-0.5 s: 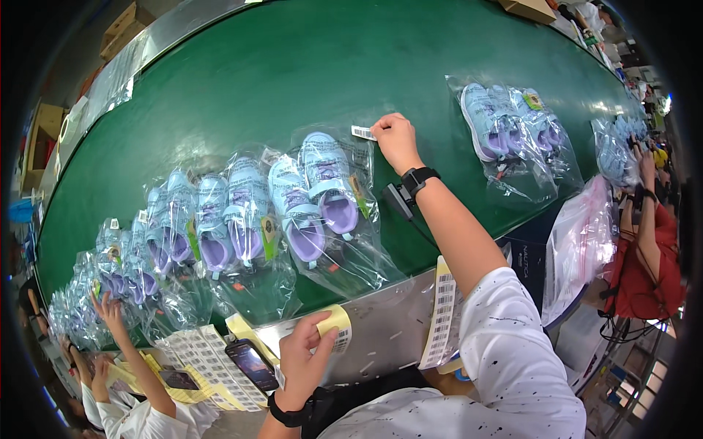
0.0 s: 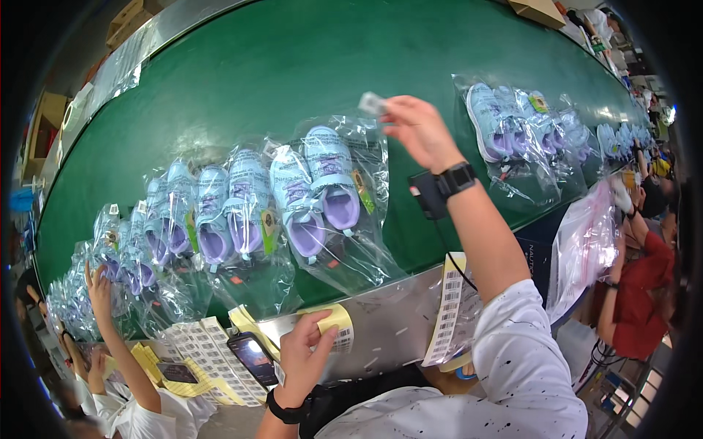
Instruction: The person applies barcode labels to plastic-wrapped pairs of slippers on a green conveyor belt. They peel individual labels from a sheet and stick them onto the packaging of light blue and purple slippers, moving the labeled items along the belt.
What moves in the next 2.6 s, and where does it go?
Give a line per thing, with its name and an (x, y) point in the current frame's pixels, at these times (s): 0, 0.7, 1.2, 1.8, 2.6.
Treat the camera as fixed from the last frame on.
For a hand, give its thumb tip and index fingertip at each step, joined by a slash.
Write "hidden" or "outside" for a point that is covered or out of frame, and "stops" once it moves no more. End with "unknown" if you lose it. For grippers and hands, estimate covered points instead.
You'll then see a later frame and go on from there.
white barcode label: (372, 104) (373, 127) (376, 128) (376, 128) hidden
small yellow label sheet: (338, 326) (348, 326) (356, 327) (383, 319) (391, 284)
bagged pair of blue and purple slippers: (501, 132) (501, 132) (501, 132) (460, 153) (410, 163)
left hand: (332, 331)/(328, 315) (345, 330)/(340, 313) (353, 334)/(347, 315) (379, 332)/(380, 316) (391, 289)/(388, 272)
right hand: (391, 103)/(385, 102) (385, 121)/(385, 123) (420, 119)/(430, 121) (470, 139)/(474, 134) (412, 286)/(407, 268)

